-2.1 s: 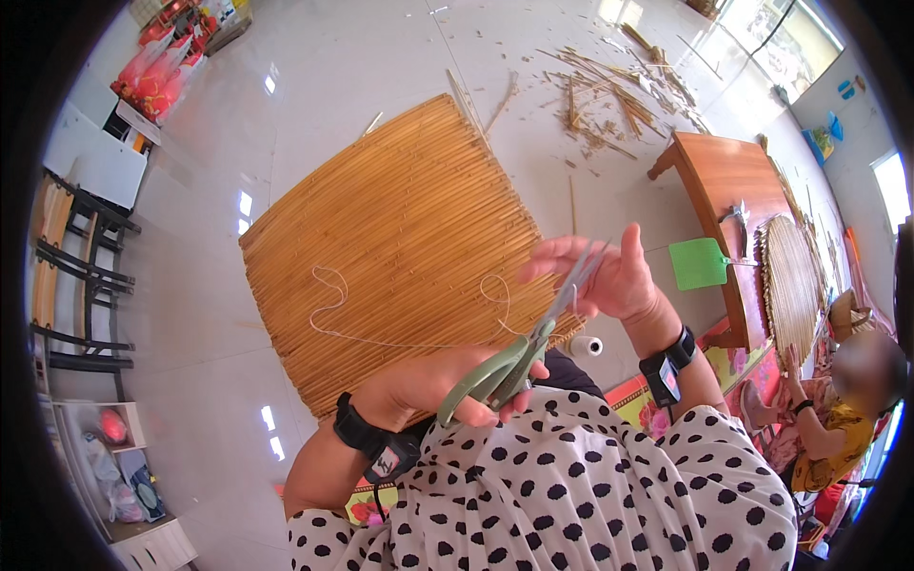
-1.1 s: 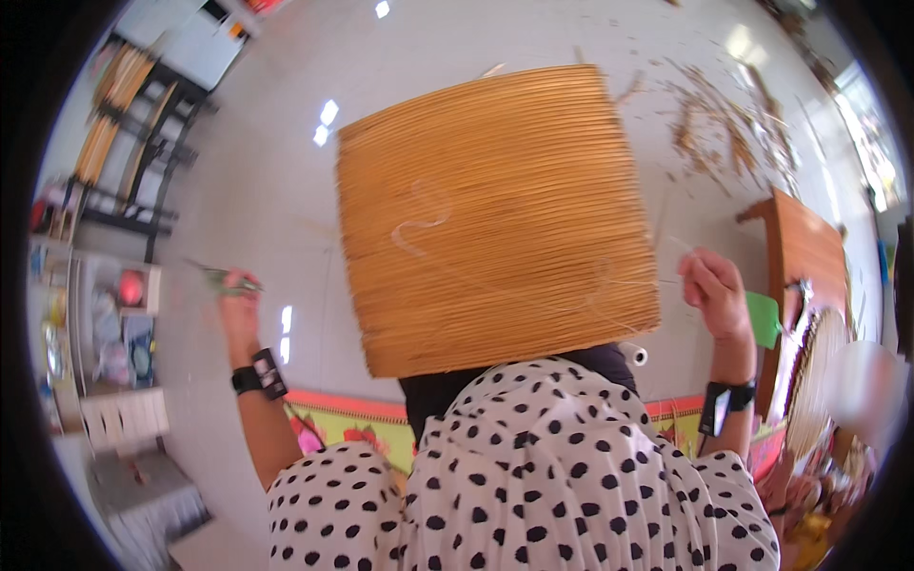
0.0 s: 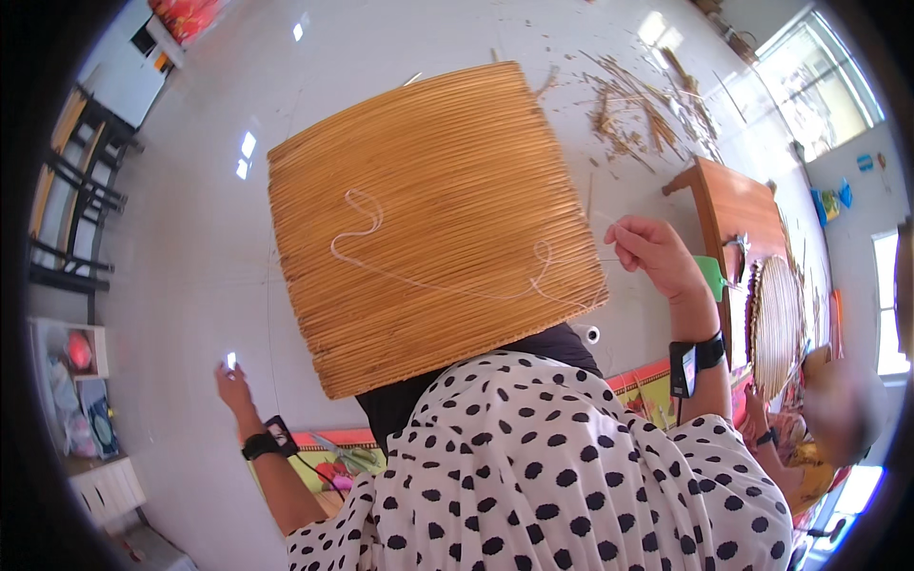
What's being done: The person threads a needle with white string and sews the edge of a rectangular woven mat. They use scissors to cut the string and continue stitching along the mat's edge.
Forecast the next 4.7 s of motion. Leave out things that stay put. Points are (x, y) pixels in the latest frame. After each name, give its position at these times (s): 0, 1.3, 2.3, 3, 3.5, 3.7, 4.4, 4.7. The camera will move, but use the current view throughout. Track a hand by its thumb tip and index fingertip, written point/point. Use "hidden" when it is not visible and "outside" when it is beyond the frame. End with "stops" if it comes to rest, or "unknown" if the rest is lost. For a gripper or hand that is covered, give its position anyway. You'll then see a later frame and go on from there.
long white string: (421, 284) (429, 259) (422, 249) (414, 255) (406, 255) (404, 254) (438, 246) (476, 249)
short white string piece: hidden hidden (521, 305) (521, 305) (537, 322) (623, 313) hidden hidden
left hand: (235, 365)/(224, 363) (598, 264)/(606, 249) (319, 108)/(331, 106) (305, 143)/(318, 141) (306, 151)/(317, 149) (306, 154)/(317, 152) (394, 175)/(405, 171) (464, 208)/(478, 196)
right hand: (612, 229)/(605, 243) (609, 258)/(594, 267) (595, 308)/(580, 298) (622, 318)/(622, 298) (608, 321)/(600, 326) (637, 337)/(635, 335) (674, 206)/(686, 192) (558, 205)/(541, 150)

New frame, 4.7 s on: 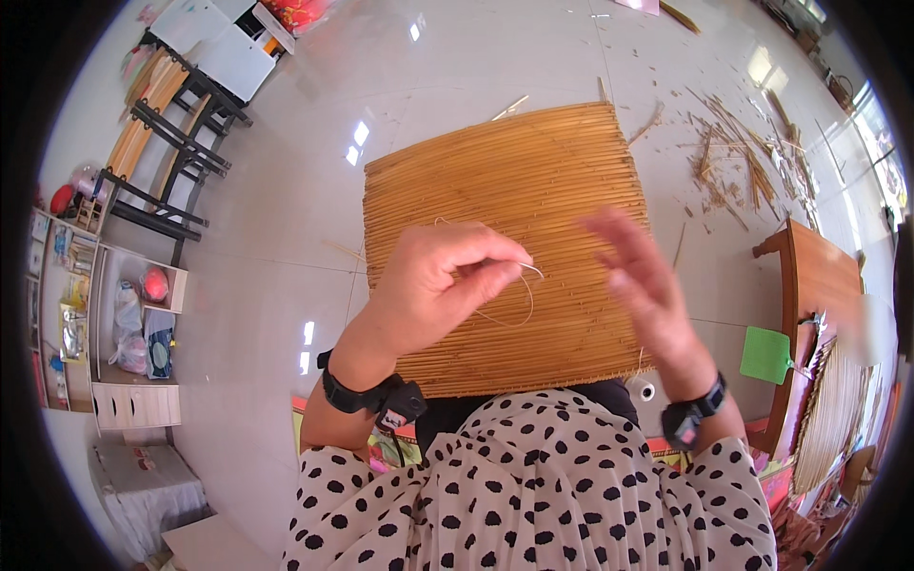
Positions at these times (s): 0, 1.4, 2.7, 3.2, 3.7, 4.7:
rectangular woven mat: (507, 250) (499, 265) (485, 258) stops
long white string: (514, 307) (458, 318) (423, 297) (406, 285) stops
left hand: (510, 267)/(524, 258) (367, 296)/(353, 278) (547, 305)/(546, 292) (525, 275)/(526, 277) (528, 277)/(527, 280) (527, 277)/(533, 255)
right hand: (606, 272)/(603, 210) (635, 314)/(627, 311) (569, 311)/(567, 305) (565, 284)/(565, 272) (563, 274)/(560, 264) (552, 269)/(553, 271)

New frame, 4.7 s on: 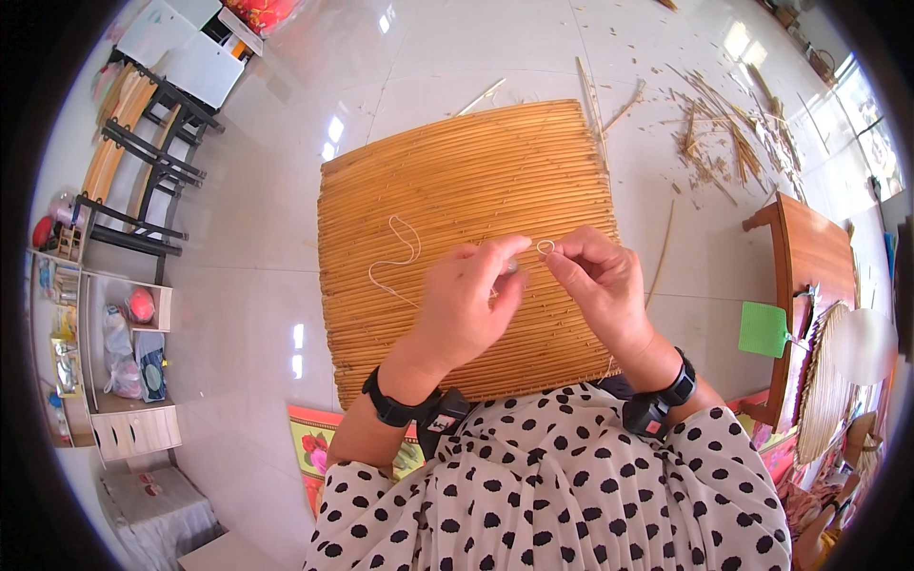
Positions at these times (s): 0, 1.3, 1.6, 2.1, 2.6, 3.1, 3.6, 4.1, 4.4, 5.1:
long white string: (388, 290) (390, 291) (390, 292) (397, 295) (401, 295) (428, 306) (438, 314) stops
left hand: (522, 271)/(529, 248) (519, 290)/(523, 289) (505, 280)/(507, 276) (543, 276)/(550, 278) (547, 285)/(538, 288) (564, 322)/(557, 323) (577, 345)/(571, 343) (587, 355)/(584, 354) (599, 353)/(599, 353) (609, 354)/(604, 354)
right hand: (548, 260)/(549, 262) (541, 299)/(540, 308) (547, 280)/(549, 266) (545, 273)/(548, 266) (556, 271)/(552, 266) (637, 286)/(636, 275) (609, 393)/(598, 384) (624, 367)/(626, 365) (612, 360)/(616, 358) (611, 356)/(619, 357)

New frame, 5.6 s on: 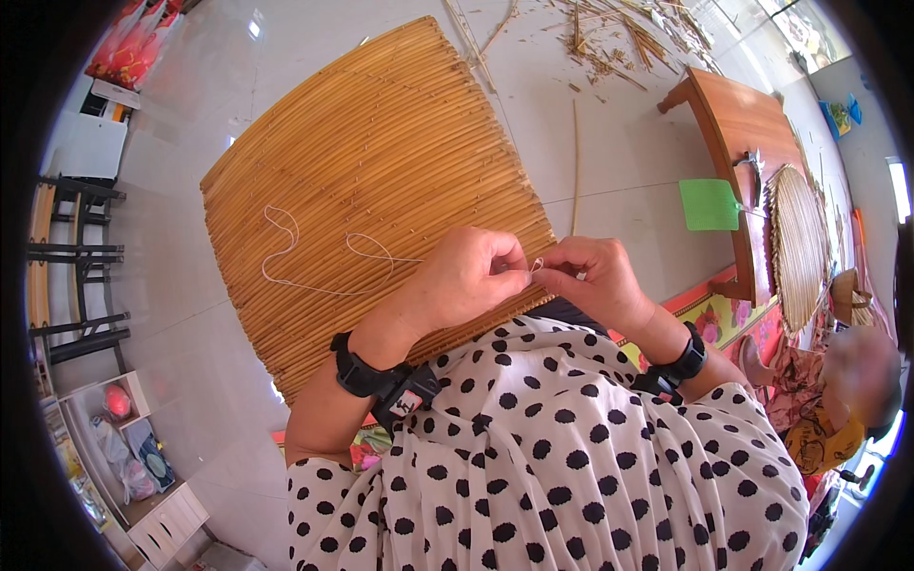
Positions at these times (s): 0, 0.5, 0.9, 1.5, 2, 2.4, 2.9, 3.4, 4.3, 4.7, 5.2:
left hand: (525, 276)/(518, 279) (532, 280)/(526, 278) (530, 287)/(525, 286) (532, 291)/(527, 288) (489, 312)/(485, 301) (465, 307)/(456, 308) (459, 310)/(448, 311) (457, 310)/(447, 311) (470, 310)/(464, 306) (471, 313)/(469, 309) (466, 295)/(458, 292)
right hand: (539, 275)/(542, 269) (552, 266)/(545, 253) (567, 253)/(561, 256) (552, 269)/(549, 270) (582, 287)/(586, 282) (584, 288)/(586, 283) (582, 281)/(587, 278) (582, 279)/(586, 276) (579, 276)/(585, 275) (579, 274)/(586, 274) (608, 238)/(609, 224)

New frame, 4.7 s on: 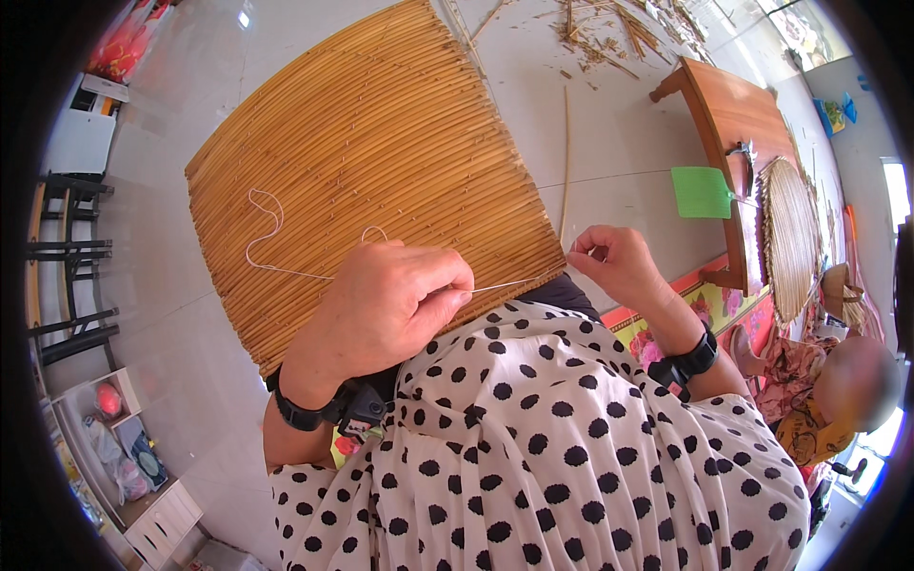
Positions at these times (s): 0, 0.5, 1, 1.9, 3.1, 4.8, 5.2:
green-handled scissors: hidden hidden hidden hidden hidden (372, 419) (313, 396)
long white string: (314, 276) (310, 275) (313, 275) (349, 275) (370, 274) (364, 258) (369, 267)
left hand: (462, 295)/(459, 290) (455, 277)/(448, 274) (455, 284)/(451, 277) (488, 343)/(483, 339) (302, 243)/(305, 224) (385, 408)/(387, 416) (293, 398)/(306, 388)
right hand: (571, 258)/(578, 258) (601, 221)/(602, 208) (543, 278)/(540, 261) (544, 265)/(549, 261) (539, 290)/(538, 275) (569, 267)/(566, 258) (563, 288)/(564, 260)

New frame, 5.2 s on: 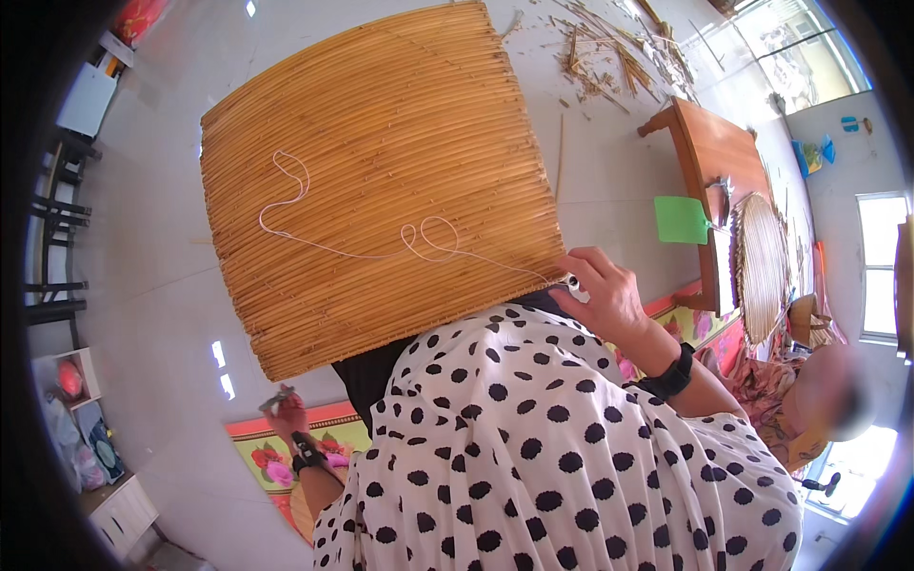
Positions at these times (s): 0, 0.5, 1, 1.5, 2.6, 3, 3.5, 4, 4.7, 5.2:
green-handled scissors: (281, 400) (197, 341) (455, 304) (444, 326) (446, 324) (451, 323) (467, 317) (471, 315) (471, 319) (453, 327)
long white string: (371, 257) (368, 255) (357, 246) (355, 252) stops
left hand: (262, 400)/(275, 390) (215, 350)/(196, 304) (448, 383)/(462, 326) (418, 404)/(431, 357) (413, 396)/(424, 355) (410, 392)/(423, 352) (434, 381)/(440, 339) (440, 378)/(445, 335) (430, 372)/(442, 336) (405, 400)/(432, 347)
right hand: (560, 291)/(563, 264) (557, 273)/(551, 265) (552, 245)/(547, 240) (544, 256)/(547, 252) (541, 253)/(535, 269) (537, 260)/(530, 269) (537, 264)/(533, 276) (539, 270)/(532, 277) (538, 268)/(531, 281) (558, 274)/(551, 281)

